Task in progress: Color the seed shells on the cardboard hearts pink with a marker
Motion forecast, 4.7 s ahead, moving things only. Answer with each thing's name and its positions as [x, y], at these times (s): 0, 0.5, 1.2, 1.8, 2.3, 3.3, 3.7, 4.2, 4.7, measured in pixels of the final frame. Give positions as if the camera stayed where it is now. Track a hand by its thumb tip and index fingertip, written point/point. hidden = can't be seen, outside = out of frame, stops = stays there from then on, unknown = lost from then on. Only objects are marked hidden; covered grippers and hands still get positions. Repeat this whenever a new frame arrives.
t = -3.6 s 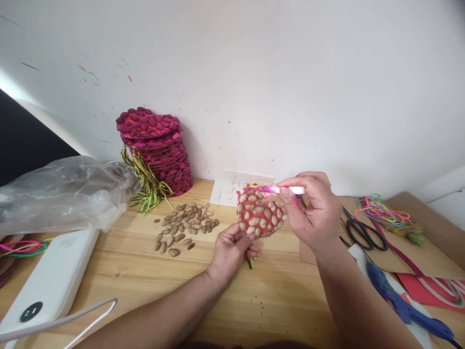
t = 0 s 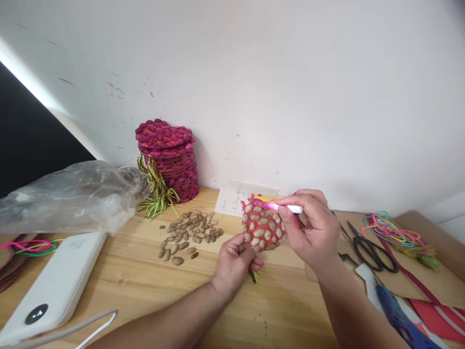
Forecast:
left hand: [268, 244]/[260, 242] [267, 245]/[260, 242] [268, 244]/[259, 244] [267, 244]/[260, 242] [267, 246]/[260, 242] [269, 248]/[262, 244] [269, 248]/[260, 244] [278, 260]/[269, 253] [270, 252]/[267, 250]

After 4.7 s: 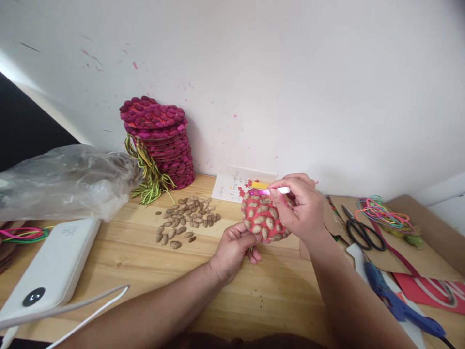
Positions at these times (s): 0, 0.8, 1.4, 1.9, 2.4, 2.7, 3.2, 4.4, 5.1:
white paint marker with pink tip: [270, 192] [271, 192] [273, 190] [276, 188] [275, 188] [279, 186] [275, 188] [306, 184] [309, 182]
left hand: [267, 234]/[264, 232] [271, 235]/[261, 232] [268, 231]/[258, 227] [267, 232]/[256, 226] [267, 232]/[255, 225] [267, 233]/[254, 225] [267, 232]/[255, 225] [266, 232]/[254, 223] [266, 235]/[256, 228]
right hand: [273, 190]/[271, 190] [274, 190]/[272, 190] [277, 188]/[275, 189] [278, 186]/[277, 188] [281, 185]/[278, 186] [283, 184]/[279, 185] [279, 185]/[276, 186] [305, 181]/[305, 183] [307, 180]/[307, 181]

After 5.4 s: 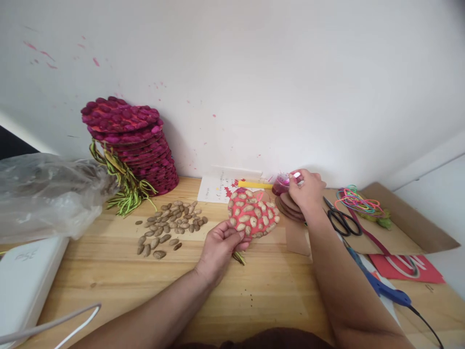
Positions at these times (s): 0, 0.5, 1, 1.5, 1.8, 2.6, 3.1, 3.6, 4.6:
white paint marker with pink tip: [293, 177] [290, 169] [263, 183] [260, 184] [262, 183] [259, 185] [257, 188] [263, 182] [266, 181]
right hand: [291, 176]/[290, 175] [296, 162]/[295, 165] [268, 179]/[266, 180] [264, 181]/[262, 182] [267, 179]/[265, 182] [262, 183]/[261, 184] [261, 186]/[258, 186] [269, 180]/[266, 180] [270, 181]/[268, 182]

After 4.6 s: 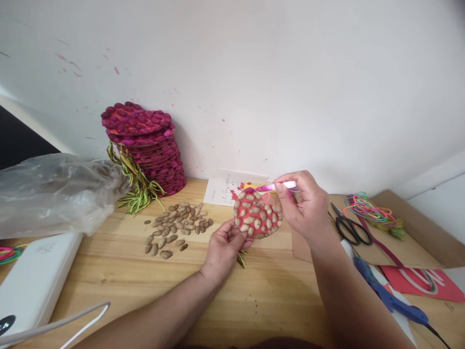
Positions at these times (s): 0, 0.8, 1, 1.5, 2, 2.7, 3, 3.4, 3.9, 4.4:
white paint marker with pink tip: [274, 186] [275, 187] [273, 188] [274, 187] [272, 188] [274, 189] [293, 178] [310, 177] [297, 183] [301, 182]
right hand: [278, 185]/[276, 186] [278, 186]/[275, 187] [277, 188]/[274, 188] [278, 186]/[276, 187] [278, 185]/[275, 187] [279, 186]/[276, 189] [299, 176]/[295, 178] [309, 174]/[308, 176] [295, 182]/[295, 185] [299, 180]/[298, 183]

